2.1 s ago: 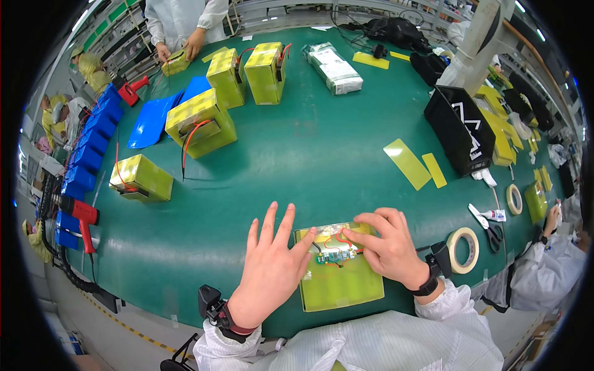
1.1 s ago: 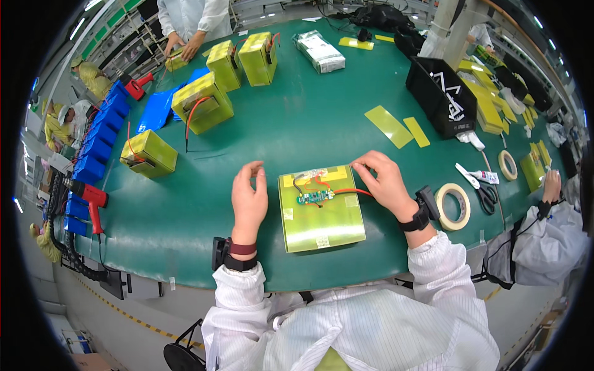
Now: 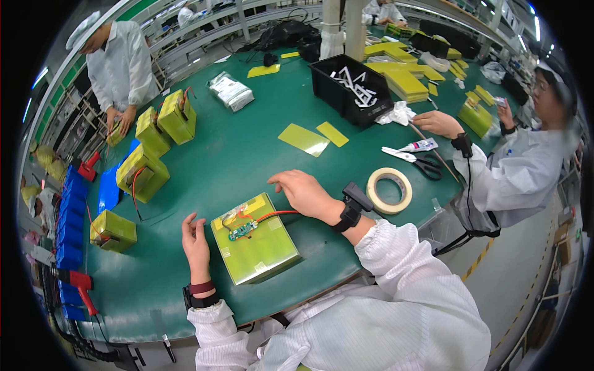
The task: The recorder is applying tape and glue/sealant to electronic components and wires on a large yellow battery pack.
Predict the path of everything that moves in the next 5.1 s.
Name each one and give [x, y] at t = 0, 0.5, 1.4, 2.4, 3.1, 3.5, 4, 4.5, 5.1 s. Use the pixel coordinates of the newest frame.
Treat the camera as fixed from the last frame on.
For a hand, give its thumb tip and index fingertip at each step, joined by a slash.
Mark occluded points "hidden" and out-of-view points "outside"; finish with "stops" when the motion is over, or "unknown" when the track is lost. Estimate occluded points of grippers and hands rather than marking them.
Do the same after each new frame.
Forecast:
red and black battery lead wires: [286, 212] [298, 195] [259, 169] [287, 192] [263, 184] [277, 188] [249, 187] stops
left hand: [199, 221]/[196, 212] [205, 216]/[193, 200] [267, 206]/[261, 193] [255, 205]/[257, 197] [262, 214]/[262, 209] [252, 209]/[252, 203] [265, 219]/[266, 213] [265, 219]/[266, 213] [265, 227]/[270, 216]
right hand: [286, 184]/[276, 180] [290, 220]/[281, 202] [272, 202]/[270, 191] [268, 207]/[265, 200] [266, 195]/[272, 186] [289, 204]/[282, 197] [262, 198]/[257, 191] [268, 197]/[263, 182] [265, 196]/[259, 184]

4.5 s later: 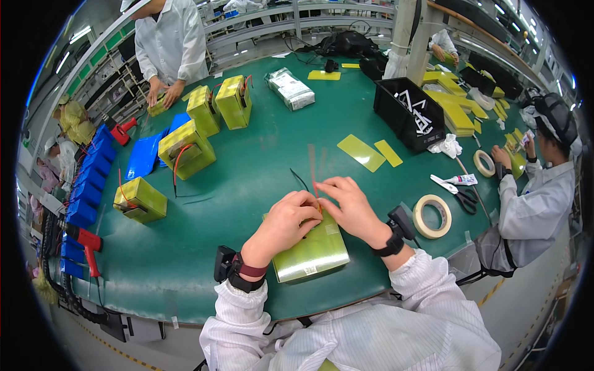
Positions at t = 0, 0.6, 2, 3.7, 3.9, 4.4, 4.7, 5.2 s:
red and black battery lead wires: [309, 183] [306, 185] [307, 192] [302, 184] [305, 191] [307, 172] [307, 178] [294, 178]
left hand: [315, 223]/[318, 217] [316, 231]/[321, 221] [289, 189]/[286, 189] [294, 163]/[297, 161] [291, 166]/[293, 170] [311, 207]/[316, 195] [312, 221]/[321, 213] [310, 221]/[317, 214]
right hand: [322, 202]/[319, 186] [317, 200]/[311, 187] [334, 232]/[322, 220] [337, 239]/[324, 226] [336, 240]/[323, 227] [335, 243]/[320, 227] stops

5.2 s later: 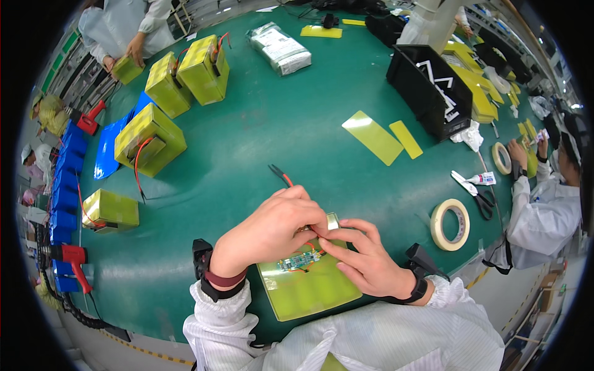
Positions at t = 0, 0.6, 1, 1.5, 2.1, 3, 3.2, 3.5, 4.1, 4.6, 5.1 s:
red and black battery lead wires: [288, 182] [299, 187] [296, 187] [291, 181] [291, 182] [321, 205] stops
left hand: [311, 237]/[321, 231] [303, 231]/[315, 230] [299, 224]/[315, 224] [311, 226]/[322, 227] [317, 222]/[326, 225] [299, 260]/[298, 259] [298, 259]/[297, 258] [293, 254]/[296, 252] [289, 258]/[291, 256] stops
right hand: [340, 264]/[321, 242] [329, 256]/[316, 238] [459, 120]/[457, 109] [435, 99]/[437, 96] [445, 96]/[452, 90] [335, 257]/[328, 256] [332, 259]/[326, 257] [330, 258]/[323, 258] stops

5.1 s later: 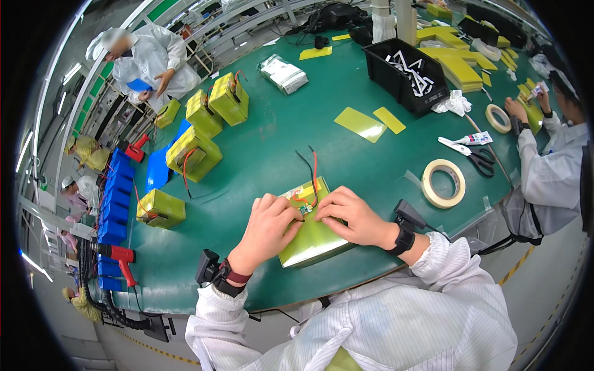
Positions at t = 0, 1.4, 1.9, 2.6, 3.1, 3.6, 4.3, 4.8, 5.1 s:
white glue tube: [476, 139] [476, 139] [476, 139] [476, 139] [476, 139] [476, 139] [468, 136] [362, 176] [295, 237]
left hand: [296, 223]/[297, 218] [293, 224]/[294, 218] [298, 225]/[297, 219] [288, 220]/[285, 213] [294, 216]/[293, 211] [282, 222]/[280, 219] [283, 225]/[278, 220] [303, 234]/[295, 213] [299, 240]/[292, 218]
right hand: [326, 220]/[320, 219] [327, 219]/[323, 217] [328, 219]/[324, 217] [327, 220]/[323, 218] [329, 219]/[325, 217] [350, 210]/[344, 200] [473, 140]/[467, 132] [366, 184]/[363, 161] [297, 238]/[271, 197]

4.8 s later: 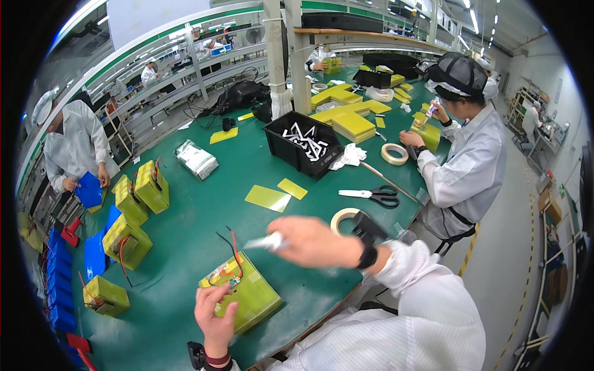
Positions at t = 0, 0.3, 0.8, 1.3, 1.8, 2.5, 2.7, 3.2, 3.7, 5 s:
white glue tube: [273, 242] [230, 302] [252, 292] [276, 241] [258, 239] [282, 275] [282, 279] [283, 296] [274, 308] [277, 308]
left hand: [239, 303]/[226, 286] [236, 307]/[225, 290] [234, 306]/[224, 288] [212, 292]/[209, 282] [247, 303]/[240, 291] [234, 303]/[222, 300] stops
right hand: [279, 248]/[273, 230] [235, 306]/[202, 273] [253, 296]/[227, 283] [277, 237]/[265, 240] [256, 235]/[247, 237] [265, 295]/[254, 277] [265, 298]/[253, 281] [264, 303]/[252, 289] [259, 305]/[249, 296] [256, 304]/[265, 294]

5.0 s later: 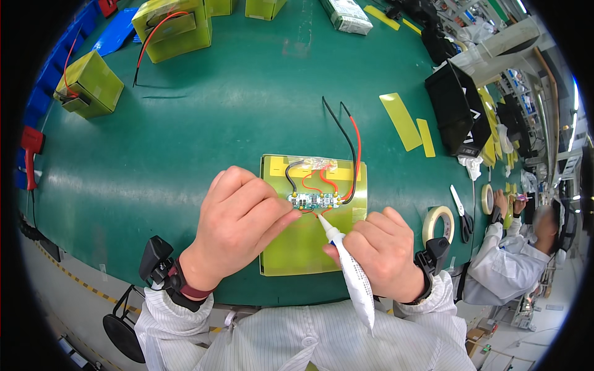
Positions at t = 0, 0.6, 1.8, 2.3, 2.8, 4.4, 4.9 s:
white glue tube: [354, 276] [381, 257] [372, 271] [387, 245] [378, 250] [388, 252] [362, 276]
left hand: [287, 218]/[283, 209] [290, 214]/[283, 207] [293, 210]/[285, 205] [293, 207]/[284, 204] [292, 210]/[284, 206] [295, 218]/[288, 209] [289, 221]/[284, 213]
right hand: [325, 248]/[357, 252] [335, 228]/[353, 235] [334, 234]/[353, 240] [332, 216]/[349, 226] [338, 233]/[354, 224] [344, 222]/[356, 231] [334, 249]/[349, 245]

